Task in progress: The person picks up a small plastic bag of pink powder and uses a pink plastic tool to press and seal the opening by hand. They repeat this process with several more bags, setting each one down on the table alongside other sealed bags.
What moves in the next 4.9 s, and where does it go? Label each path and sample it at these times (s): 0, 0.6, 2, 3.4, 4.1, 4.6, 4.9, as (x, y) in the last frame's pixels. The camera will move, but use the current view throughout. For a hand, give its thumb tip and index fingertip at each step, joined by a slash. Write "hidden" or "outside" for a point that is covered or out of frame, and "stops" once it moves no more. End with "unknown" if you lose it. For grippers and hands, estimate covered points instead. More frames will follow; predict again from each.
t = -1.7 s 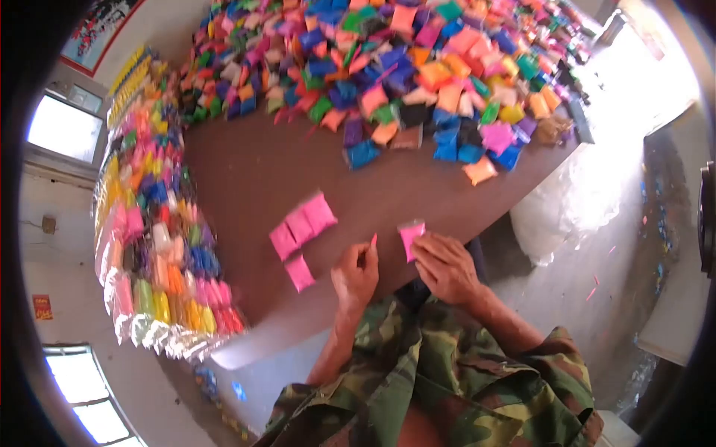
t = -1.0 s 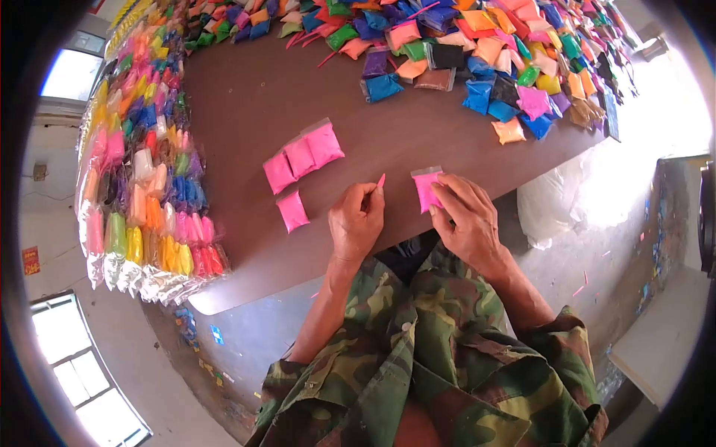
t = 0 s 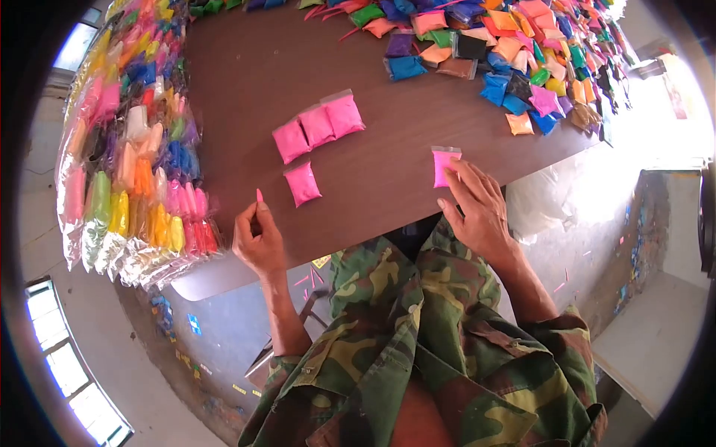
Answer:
small bag of pink powder: (446, 168) (445, 167) (362, 179) (328, 171) stops
small bag of pink powder: hidden hidden hidden hidden hidden (549, 14) (566, 8)
right hand: (446, 202)/(451, 171) (449, 189)/(447, 171) (370, 198)/(362, 182) (350, 191)/(341, 172) (554, 58)/(560, 42) (545, 23)/(547, 18) (567, 4)/(565, 13)

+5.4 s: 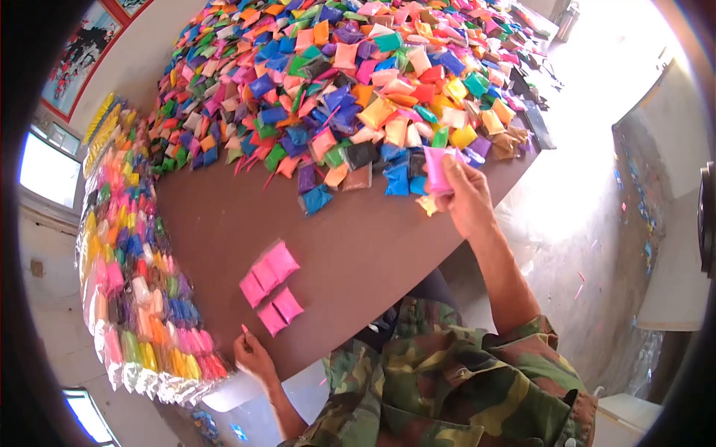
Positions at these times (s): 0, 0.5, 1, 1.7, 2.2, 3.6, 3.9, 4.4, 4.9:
pink plastic tool: (245, 330) (249, 329) (262, 339) (265, 347) stops
small bag of pink powder: (441, 170) (396, 257) (380, 290) (366, 333) (354, 329) (357, 326) (357, 333) stops
left hand: (246, 333)/(246, 334) (251, 336)/(251, 338) (267, 346)/(259, 346) (362, 331)/(359, 326) (356, 333)/(354, 319) (354, 336)/(351, 322) (353, 341)/(348, 339) stops
right hand: (448, 160)/(430, 167) (385, 264)/(381, 248) (371, 297)/(373, 281) (360, 348)/(356, 342) (358, 343)/(352, 330) (367, 323)/(355, 321) (359, 333)/(350, 326) (359, 331)/(354, 328) (358, 336)/(355, 336)

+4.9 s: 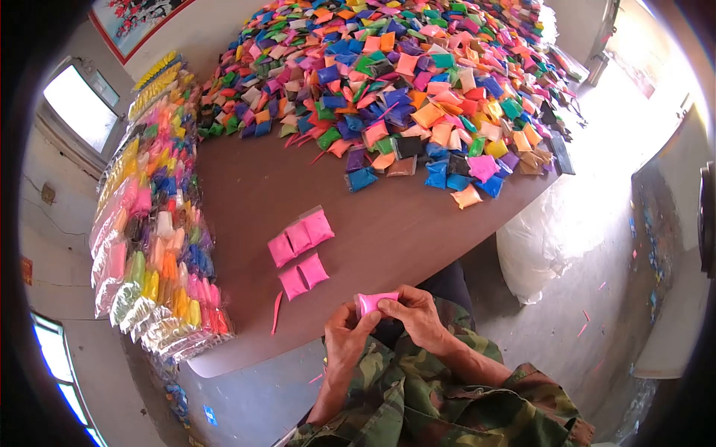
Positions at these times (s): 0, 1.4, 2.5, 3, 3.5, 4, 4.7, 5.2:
small bag of pink powder: (377, 303) (304, 321) (309, 330) (334, 337) (334, 332) (344, 329) (356, 325) (352, 314)
left hand: (374, 311)/(369, 306) (302, 325)/(304, 321) (306, 333)/(302, 332) (332, 349)/(332, 351) (334, 341)/(334, 339) (341, 332)/(341, 332) (353, 326)/(351, 325) (355, 326)/(353, 329)
right hand: (383, 302)/(379, 303) (311, 322)/(313, 322) (315, 339)/(312, 332) (343, 343)/(341, 341) (348, 340)/(341, 335) (350, 332)/(345, 328) (362, 319)/(354, 318) (361, 323)/(353, 317)

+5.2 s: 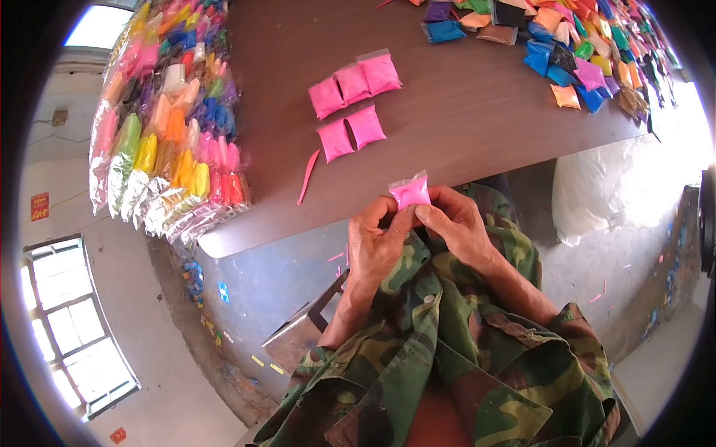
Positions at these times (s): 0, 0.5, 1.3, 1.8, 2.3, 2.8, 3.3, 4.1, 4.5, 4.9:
small bag of pink powder: (411, 193) (418, 187) (414, 195) (417, 200) (424, 205) (421, 202) (422, 209) (422, 244) (418, 239) (404, 218)
left hand: (412, 210)/(407, 214) (413, 206)/(413, 202) (409, 198)/(408, 200) (413, 200)/(412, 201) (421, 206)/(416, 205) (420, 215)/(413, 216) (422, 233)/(412, 215) (418, 264)/(413, 256) (412, 258)/(408, 244) (397, 224)/(397, 221)
right hand: (422, 209)/(411, 198) (427, 198)/(417, 194) (419, 208)/(414, 202) (422, 205)/(417, 200) (429, 196)/(421, 194) (430, 197)/(419, 193) (435, 205)/(425, 196) (440, 240)/(423, 228) (428, 244)/(420, 226) (411, 219)/(403, 204)

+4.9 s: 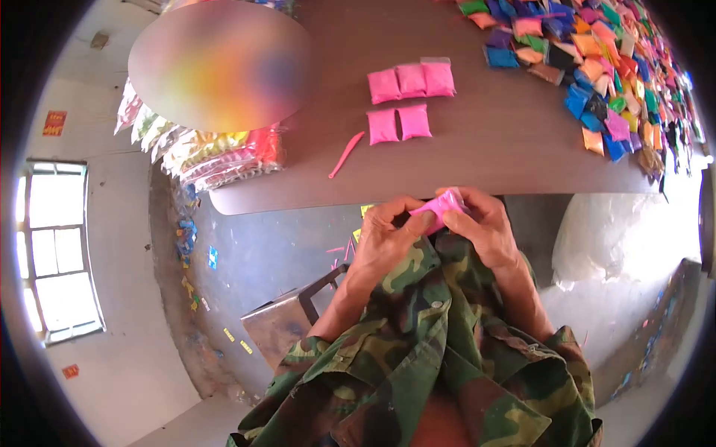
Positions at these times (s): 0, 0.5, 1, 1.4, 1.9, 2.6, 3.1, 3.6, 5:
small bag of pink powder: (439, 209) (459, 195) (483, 200) (483, 190) (480, 191) (474, 190) (473, 192) (471, 195) (465, 196)
left hand: (431, 213)/(430, 211) (455, 202)/(447, 198) (468, 198)/(467, 191) (475, 198)/(463, 182) (468, 199)/(462, 191) (466, 199)/(460, 193) (464, 192)/(461, 188) (469, 188)/(465, 186) (472, 189)/(466, 183)
right hand: (446, 210)/(439, 197) (461, 201)/(458, 190) (484, 205)/(486, 180) (483, 199)/(480, 180) (482, 197)/(477, 183) (484, 194)/(477, 180) (477, 197)/(473, 182) (471, 201)/(471, 187) (475, 200)/(470, 190)

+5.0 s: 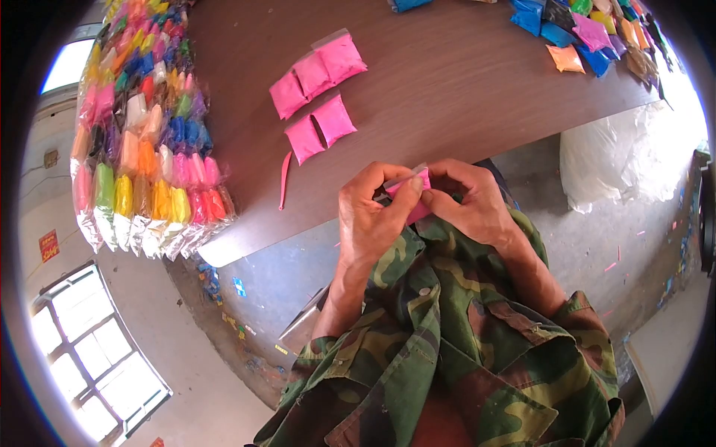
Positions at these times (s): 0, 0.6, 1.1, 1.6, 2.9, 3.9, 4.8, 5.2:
small bag of pink powder: (412, 192) (419, 176) (418, 180) (420, 168) (488, 142) (463, 160) (409, 180) (413, 167)
left hand: (416, 182)/(409, 175) (411, 186)/(405, 180) (410, 183)/(405, 179) (407, 187)/(402, 184) (485, 159)/(470, 145) (464, 162)/(450, 152) (399, 190)/(394, 181) (399, 180)/(391, 170)
right hand: (425, 193)/(417, 181) (430, 182)/(425, 163) (428, 184)/(424, 167) (428, 174)/(426, 157) (507, 147)/(501, 138) (478, 165)/(474, 153) (417, 181)/(410, 169) (419, 170)/(422, 152)

